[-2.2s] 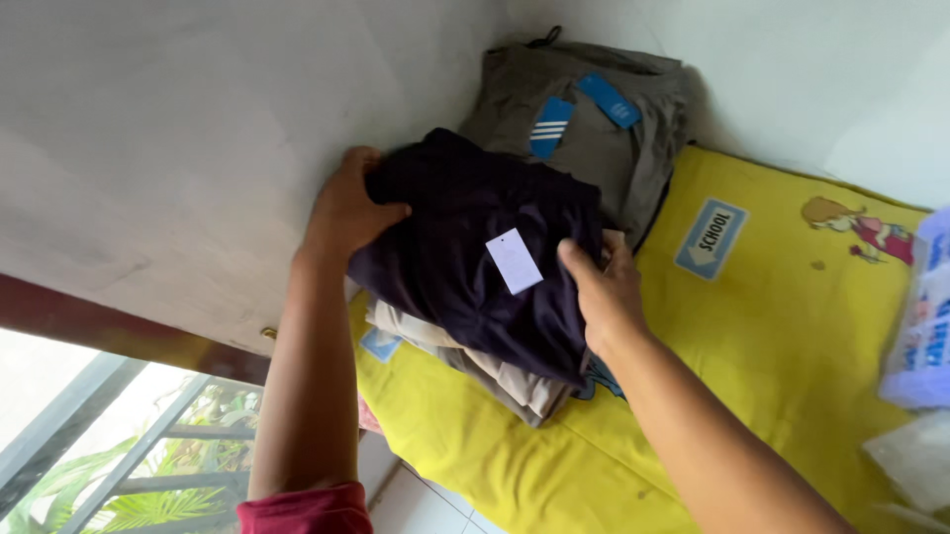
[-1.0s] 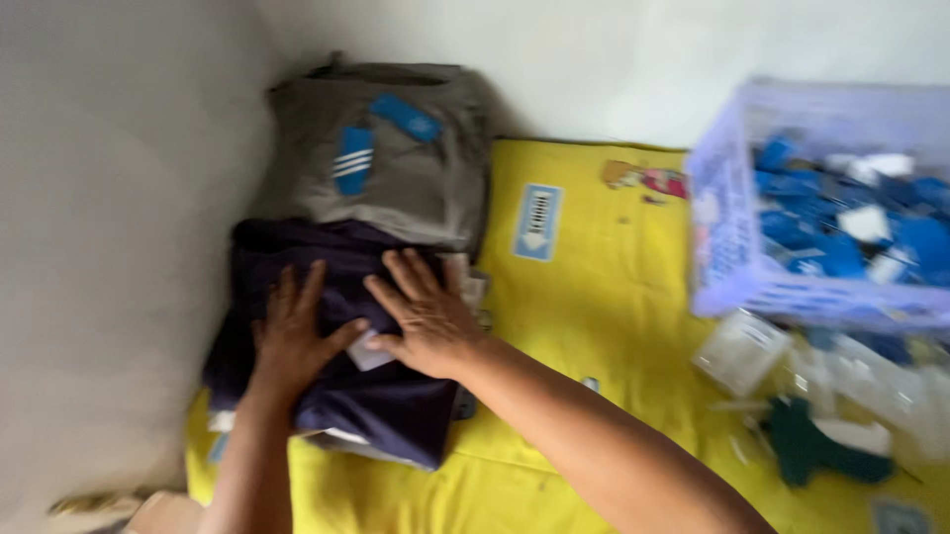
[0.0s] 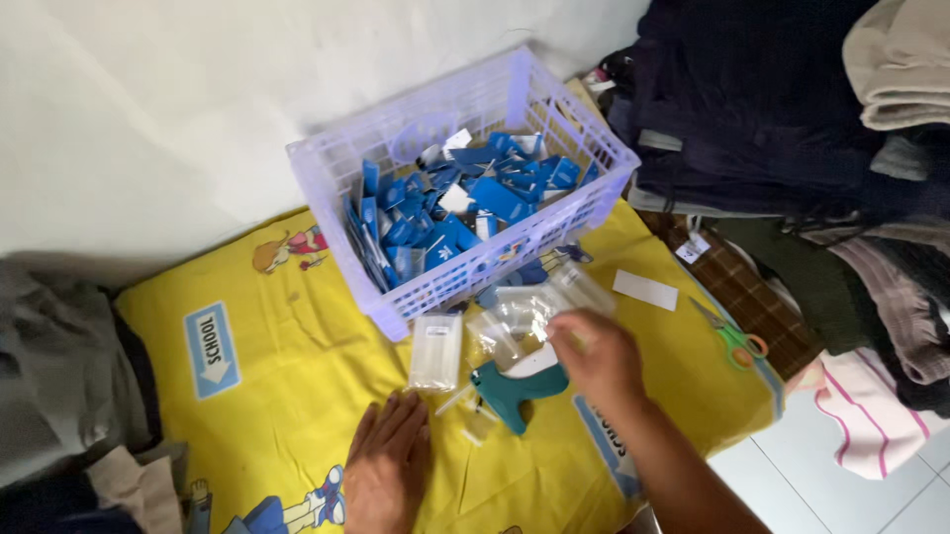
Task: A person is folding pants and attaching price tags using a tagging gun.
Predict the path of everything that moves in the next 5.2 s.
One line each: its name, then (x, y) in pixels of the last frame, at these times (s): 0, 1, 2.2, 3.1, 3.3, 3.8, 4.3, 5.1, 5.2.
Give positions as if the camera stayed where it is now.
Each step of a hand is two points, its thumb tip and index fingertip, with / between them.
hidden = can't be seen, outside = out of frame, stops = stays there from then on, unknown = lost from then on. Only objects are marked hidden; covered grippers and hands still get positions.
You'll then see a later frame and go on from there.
navy shorts with red logo: (787, 96) (787, 96) (787, 96) outside outside outside outside (774, 120) (778, 126)
stack of navy, grey and black shorts: (735, 126) (735, 126) (755, 148) (741, 181) (738, 243) (709, 255) (775, 281) (758, 332) (770, 335)
bunch of beige shorts: (901, 62) (901, 62) (901, 62) outside outside outside stops
left hand: (424, 433)/(425, 410) (720, 206)/(763, 151) (729, 222)/(803, 173) (742, 301)/(769, 284) (759, 333)/(782, 319) (719, 389)/(757, 381) (850, 395)/(854, 379) (818, 416)/(793, 346) (831, 405)/(791, 335)
right hand: (556, 340)/(551, 338) (760, 185)/(741, 188) (820, 280)/(814, 242) outside outside (774, 330)/(738, 308) outside (725, 281)/(675, 261) (742, 277)/(693, 247)

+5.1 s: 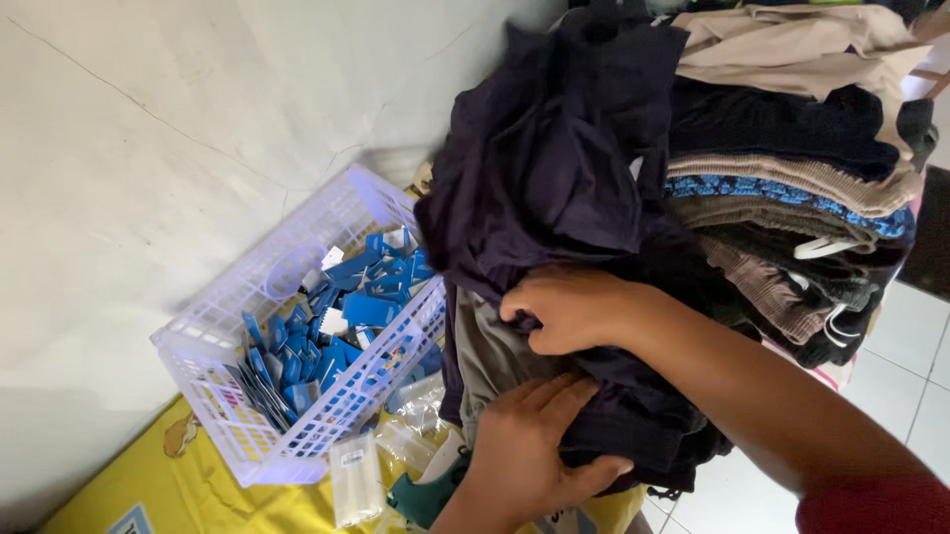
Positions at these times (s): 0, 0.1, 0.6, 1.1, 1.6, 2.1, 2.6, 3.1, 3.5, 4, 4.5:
navy shorts with red logo: (557, 171) (557, 178) (585, 204) (557, 231) (547, 246) (560, 221) (531, 255) (457, 338) (311, 415) outside outside
stack of navy, grey and black shorts: (586, 378) (586, 384) (599, 387) (570, 424) (540, 435) (550, 428) outside stops
left hand: (623, 464)/(601, 391) (613, 458)/(585, 387) (573, 386)/(507, 306) (520, 404)/(492, 324) (572, 517)/(551, 429) (461, 418)/(468, 408) (531, 401)/(490, 323) (233, 456)/(246, 445) outside unknown
right hand: (545, 339)/(506, 329) (549, 335)/(505, 318) (699, 364)/(684, 337) (636, 439)/(622, 408) (672, 427)/(671, 369) (595, 320)/(586, 288) (552, 328)/(546, 283) (518, 412)/(468, 326) (596, 360)/(571, 321) (334, 329)/(321, 306) unknown

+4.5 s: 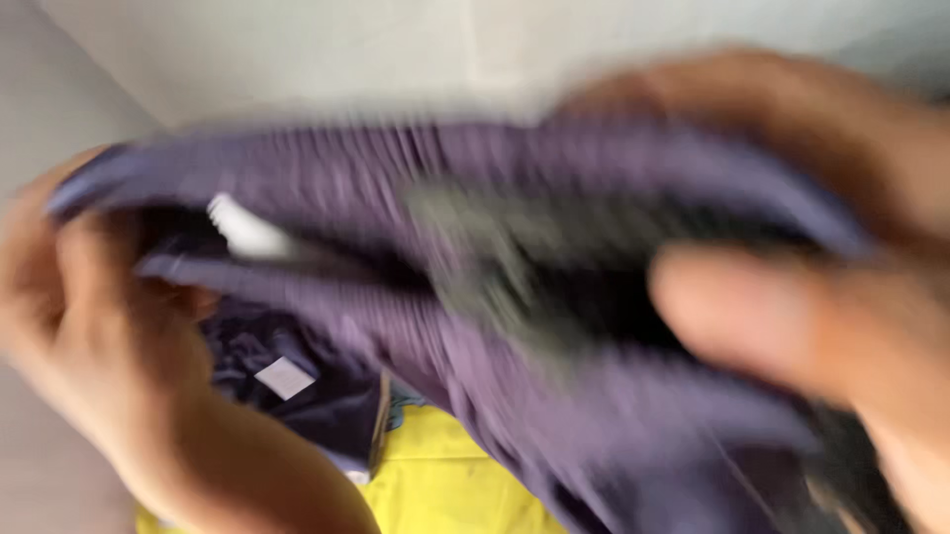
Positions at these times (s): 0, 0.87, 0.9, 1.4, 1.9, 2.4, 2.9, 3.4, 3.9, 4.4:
navy shorts with red logo: (505, 282) (392, 118) (397, 148) (461, 334) (466, 377) (451, 317) (453, 353) (460, 368) (450, 343) (448, 353)
left hand: (116, 198)/(152, 224) (106, 97)/(92, 126) (144, 162)/(143, 153) (370, 495)/(391, 449) (264, 461)/(335, 488) (422, 367)/(394, 321) (383, 443)/(400, 428) (400, 337)/(408, 312) (403, 305)/(404, 284) (454, 356)/(450, 354)
right hand: (550, 27)/outside (594, 28)/(618, 2) (611, 70)/(618, 65) (591, 465)/(571, 457) (615, 453)/(595, 427) (505, 339)/(506, 304) (522, 456)/(484, 420) (504, 308)/(492, 294) (469, 290)/(467, 282) (495, 332)/(501, 328)

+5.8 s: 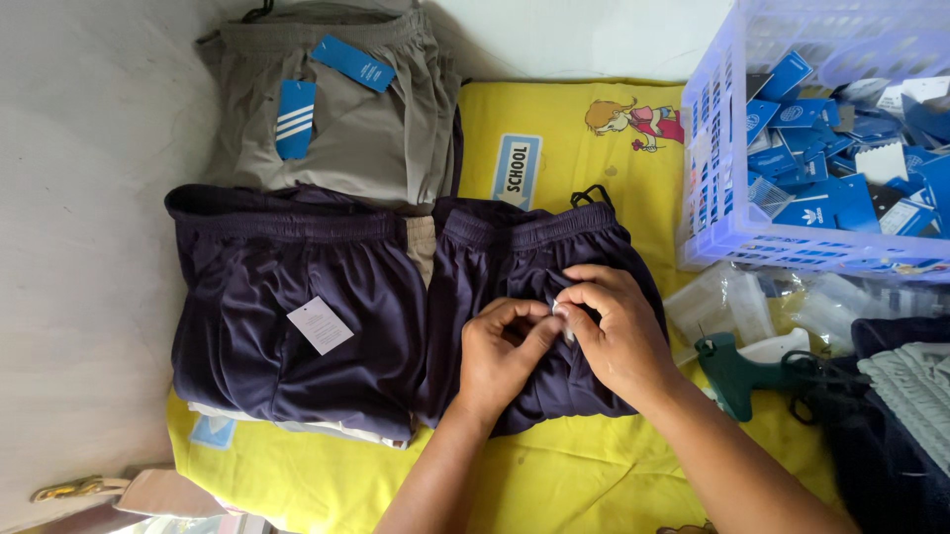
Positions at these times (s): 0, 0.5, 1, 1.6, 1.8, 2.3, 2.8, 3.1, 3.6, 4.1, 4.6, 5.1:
blue price tag: hidden hidden hidden hidden hidden hidden (794, 152) (807, 166) (783, 175) (697, 274) (590, 337) (596, 333)
left hand: (560, 329)/(549, 319) (545, 317)/(549, 318) (537, 318)/(546, 317) (555, 315)/(559, 315) (558, 319)/(560, 316) (555, 318)/(558, 315) (557, 318)/(557, 322) (545, 310)/(548, 315) (581, 325)/(569, 313) (565, 325)/(573, 317) (558, 321)/(567, 314) (561, 330)/(565, 314)
right hand: (562, 312)/(563, 309) (565, 312)/(568, 307) (577, 315)/(576, 316) (776, 180)/(774, 166) (747, 190)/(744, 178) (759, 182)/(766, 181) (769, 198)/(792, 193) (783, 194)/(815, 150) (817, 162)/(809, 151) (705, 262)/(683, 228) (581, 330)/(575, 303) (655, 339)/(639, 301)

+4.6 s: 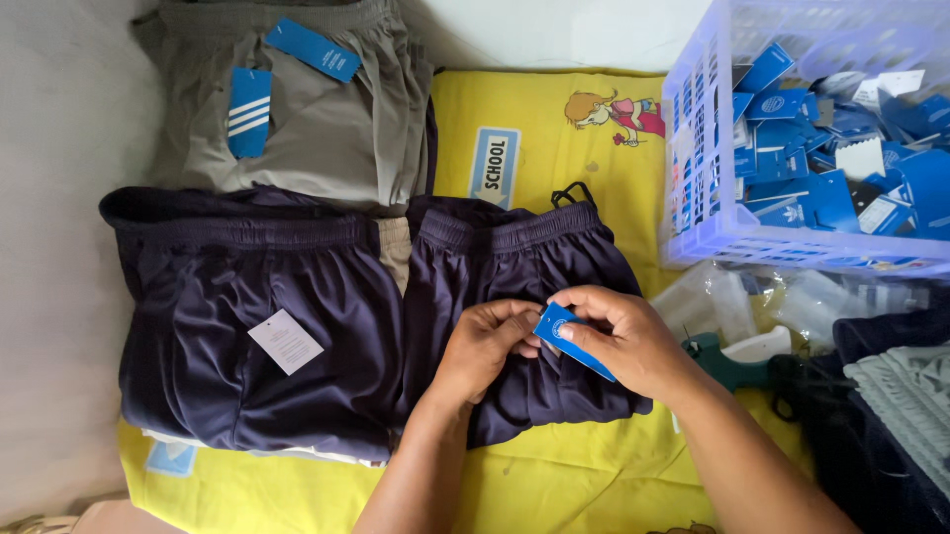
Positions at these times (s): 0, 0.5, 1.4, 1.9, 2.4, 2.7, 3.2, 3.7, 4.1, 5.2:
navy shorts with red logo: (522, 314) (519, 314) (521, 310) (518, 308) (517, 307) (515, 306) (515, 304) stops
blue price tag: (573, 340) (579, 336) (581, 330) (566, 320) (563, 317) (561, 317) (564, 317) (558, 323) (563, 319) (567, 351)
green tagging gun: (727, 363) (727, 363) (651, 397) (601, 363) (597, 360) (592, 359) (590, 357) (588, 357) (589, 357) (604, 373)
left hand: (540, 324)/(548, 316) (544, 334)/(547, 317) (545, 327)/(550, 313) (546, 330)/(551, 312) (546, 330)/(549, 310) (548, 329)/(552, 310) (549, 334)/(557, 315) (537, 340)/(561, 318) (532, 341)/(561, 313) (566, 357)/(564, 341)
right hand: (564, 334)/(557, 305) (640, 343)/(624, 305) (652, 402)/(641, 357) (634, 361)/(596, 339) (632, 359)/(594, 341) (627, 355)/(591, 338) (616, 354)/(589, 332) (599, 347)/(584, 332) (593, 350)/(592, 334) (582, 375)/(578, 355)

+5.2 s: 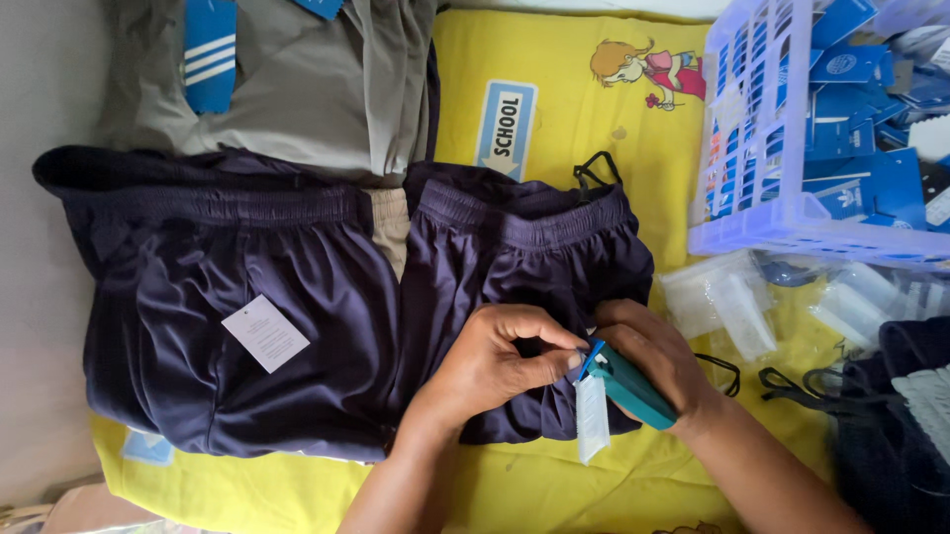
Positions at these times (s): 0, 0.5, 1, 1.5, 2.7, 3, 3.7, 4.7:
blue price tag: (589, 360) (593, 345) (590, 355) (588, 369) (595, 362) (598, 363) (578, 339) (586, 336)
green tagging gun: (631, 389) (635, 382) (632, 388) (630, 394) (650, 395) (648, 399) (678, 395) (820, 407)
left hand: (587, 366)/(586, 348) (574, 353)/(576, 330) (582, 367)/(581, 347) (580, 390)/(581, 375) (595, 400)/(601, 356) (600, 405)/(606, 358) (572, 351)/(580, 309) (469, 276)/(415, 249)
right hand: (602, 382)/(595, 355) (611, 377)/(602, 354) (605, 380)/(597, 359) (603, 398)/(592, 360) (609, 375)/(611, 372) (614, 383)/(619, 379) (674, 397)/(668, 374) (636, 312)/(672, 266)

